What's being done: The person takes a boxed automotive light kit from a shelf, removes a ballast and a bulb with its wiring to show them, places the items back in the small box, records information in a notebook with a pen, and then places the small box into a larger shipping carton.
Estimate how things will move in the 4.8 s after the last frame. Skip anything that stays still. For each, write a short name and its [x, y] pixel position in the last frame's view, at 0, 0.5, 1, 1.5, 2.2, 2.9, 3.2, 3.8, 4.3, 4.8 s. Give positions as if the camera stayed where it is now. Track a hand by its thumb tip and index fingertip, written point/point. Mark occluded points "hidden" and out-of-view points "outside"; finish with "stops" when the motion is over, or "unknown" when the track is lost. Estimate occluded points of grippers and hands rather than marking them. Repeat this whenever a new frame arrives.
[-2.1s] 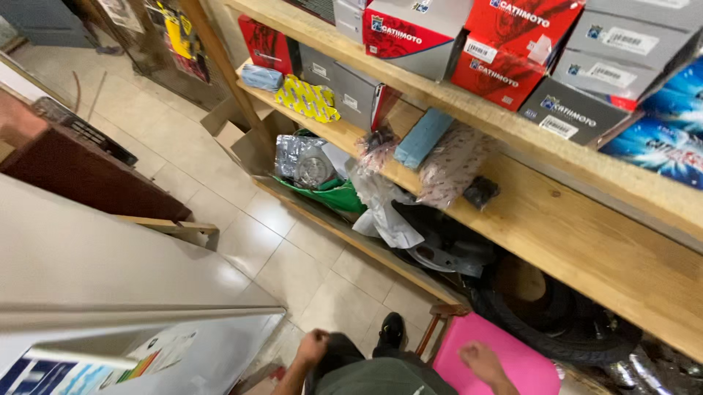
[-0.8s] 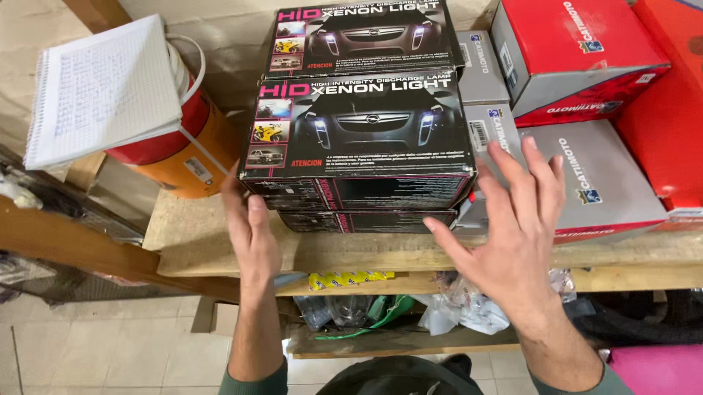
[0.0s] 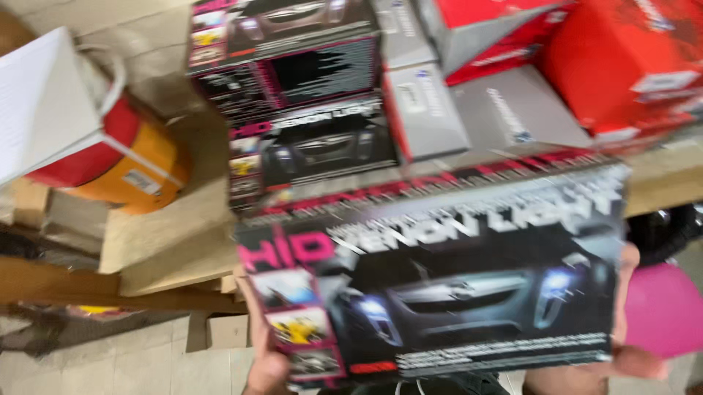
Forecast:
black HID xenon light kit box: [434, 280] outside outside outside outside outside outside outside outside outside
left hand: [277, 361]/[245, 264] [686, 359]/[642, 294] outside outside outside unknown
right hand: [652, 369]/[636, 257] outside outside outside unknown

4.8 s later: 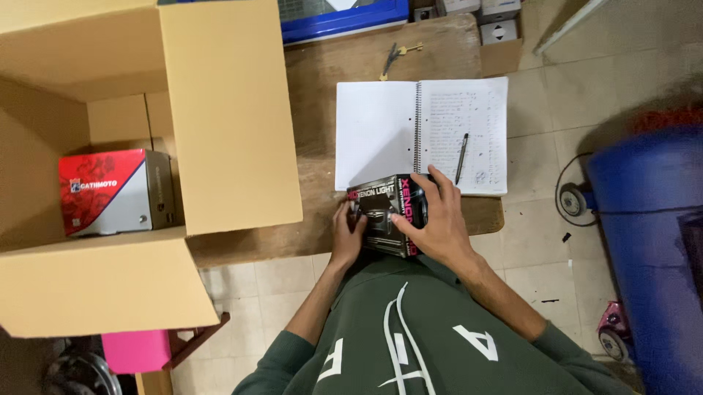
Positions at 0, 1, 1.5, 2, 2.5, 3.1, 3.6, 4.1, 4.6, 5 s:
black HID xenon light kit box: [387, 215] [389, 220] [356, 223] [354, 220] [352, 223] [349, 213] [343, 218] [348, 229] stops
left hand: [365, 215]/[348, 202] [379, 280]/[381, 193] [361, 270]/[333, 228] [363, 265]/[358, 270] [346, 283]/[354, 277] [359, 261]/[354, 252] [361, 260]/[330, 191] [329, 207]/[332, 187] [317, 189]/[325, 179] [321, 193]/[336, 184]
right hand: [395, 218]/[412, 174] [454, 201]/[442, 166] [387, 208]/[398, 177] [369, 230]/[372, 179] [369, 212]/[375, 192] [345, 171]/[356, 173] [341, 167]/[342, 171] [351, 198]/[347, 186] [349, 212]/[344, 210] [352, 208]/[346, 206]

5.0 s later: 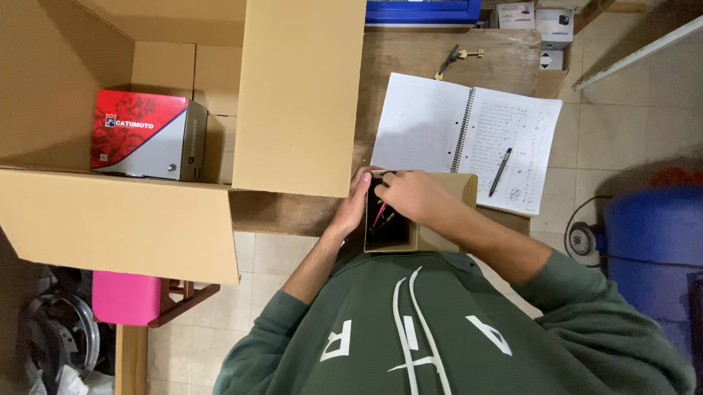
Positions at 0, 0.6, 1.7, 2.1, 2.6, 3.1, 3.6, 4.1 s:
gray ballast with cables: [384, 213] [394, 224] [424, 224] [408, 226] [394, 203] [378, 170] [383, 191] [384, 196]
left hand: [369, 173]/[384, 168] [369, 173]/[385, 167] [432, 257]/[421, 178] [390, 207]/[437, 193] [381, 193]/[415, 180] [377, 186]/[371, 166] [379, 194]/[381, 196] [366, 193]/[361, 203]
right hand: [392, 196]/[386, 193] [418, 194]/[406, 180] [528, 125]/[543, 116] [541, 140]/[556, 131] [513, 151]/[529, 131] [532, 147]/[543, 125] [521, 155]/[543, 125] [526, 161]/[552, 131]

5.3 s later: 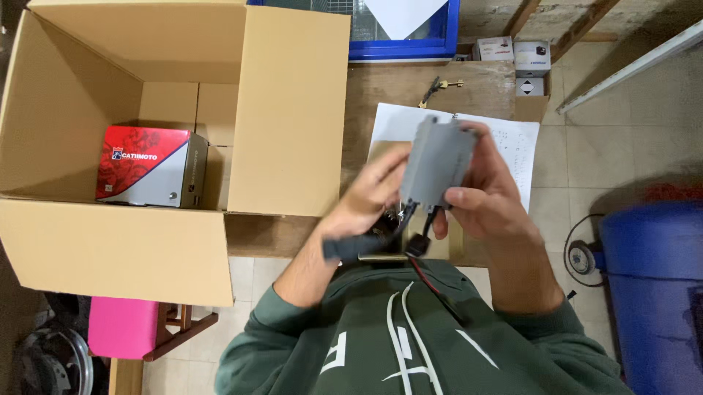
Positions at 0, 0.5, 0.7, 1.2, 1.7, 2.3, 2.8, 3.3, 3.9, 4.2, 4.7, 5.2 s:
gray ballast with cables: [437, 165] [451, 170] [436, 175] [412, 188] [423, 186] [435, 179] [495, 171] [503, 183] [476, 175] [474, 178] stops
left hand: [404, 166]/[423, 149] [382, 175]/[398, 159] [377, 170]/[392, 160] [363, 179]/[373, 170] [345, 166]/[343, 143] [378, 191]/[390, 184] [355, 167]/[387, 173] [317, 119]/[340, 107] [359, 166]/[355, 157] [317, 163]/[323, 140] [329, 180]/[332, 161] [330, 176]/[337, 144]
right hand: [450, 196]/[460, 126] [419, 219]/[470, 145] [413, 216]/[470, 123] [399, 222]/[426, 159] [412, 214]/[441, 160] [419, 200]/[457, 162] [462, 201]/[518, 146] [482, 213]/[517, 161] [461, 195]/[492, 159] [461, 199]/[491, 162] stops

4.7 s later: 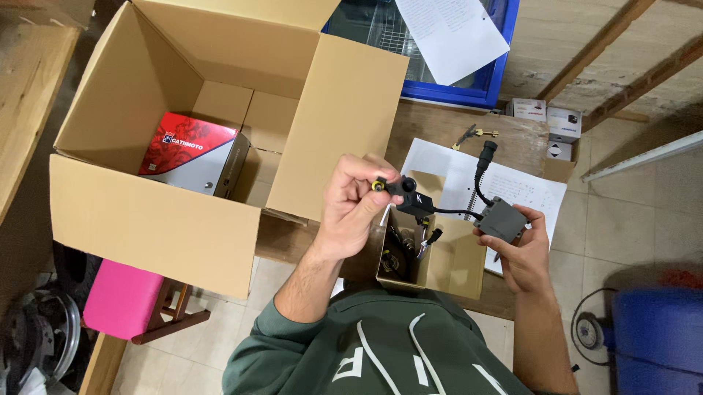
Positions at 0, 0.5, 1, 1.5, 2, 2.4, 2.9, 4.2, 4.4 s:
gray ballast with cables: [502, 221] [502, 220] [559, 222] [525, 216] [486, 219] [504, 219] [504, 217] [555, 215] [549, 209]
xenon bulb with wiring: [416, 239] [416, 239] hidden hidden hidden hidden hidden [422, 215] [405, 203]
left hand: [382, 193]/[388, 176] [381, 190]/[391, 163] [391, 212]/[397, 193] [443, 268]/[436, 214] [468, 284]/[467, 267] [475, 267]/[480, 242] [480, 239]/[468, 218] [396, 197]/[396, 189] [347, 195]/[337, 183]
right hand: [485, 241]/[517, 210] [484, 240]/[517, 211] [523, 248]/[575, 203] [522, 249]/[534, 187] [487, 228]/[488, 211] [499, 223]/[512, 208] [503, 220]/[516, 214] [557, 222]/[565, 201] [536, 229]/[563, 192]

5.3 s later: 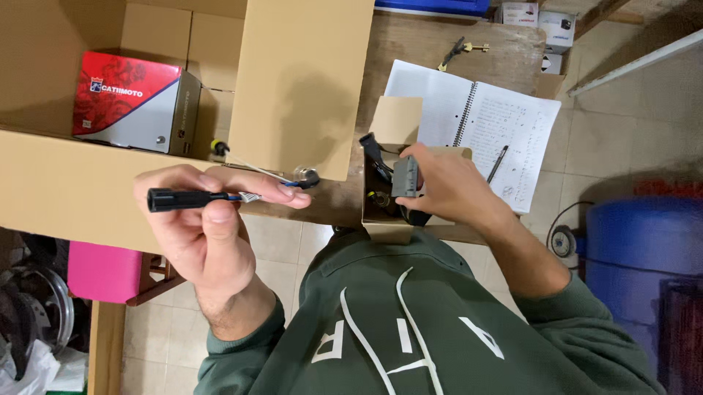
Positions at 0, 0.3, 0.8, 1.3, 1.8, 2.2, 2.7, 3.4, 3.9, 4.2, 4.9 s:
black HID xenon light kit box: [389, 187] [389, 187] [389, 187] [397, 164] [399, 161] stops
gray ballast with cables: [405, 178] [408, 174] [410, 157] [390, 168] [388, 174] [384, 172] [394, 162] [394, 162] hidden hidden hidden
xenon bulb with wiring: [306, 177] [327, 184] [380, 177] [393, 211] [394, 214] [394, 211] [391, 201] [463, 171] [466, 160] [459, 174] [471, 173]
left hand: [217, 208]/[212, 190] [271, 194]/[264, 184] [396, 217]/[394, 212] [396, 223]/[387, 216] [395, 226]/[385, 223] [390, 226]/[383, 221] [375, 196]/[384, 198] [279, 125]/[300, 123] [452, 202]/[454, 148] [459, 198]/[466, 188] [461, 207]/[478, 191]
right hand: [400, 204]/[405, 163] [398, 198]/[408, 158] [401, 176]/[420, 135] [402, 185]/[396, 148] [389, 167]/[389, 172] [383, 157]/[381, 160] [390, 187]/[387, 164] [466, 189]/[462, 152] [453, 169]/[466, 138] [443, 191]/[459, 171] [484, 188]/[486, 198]

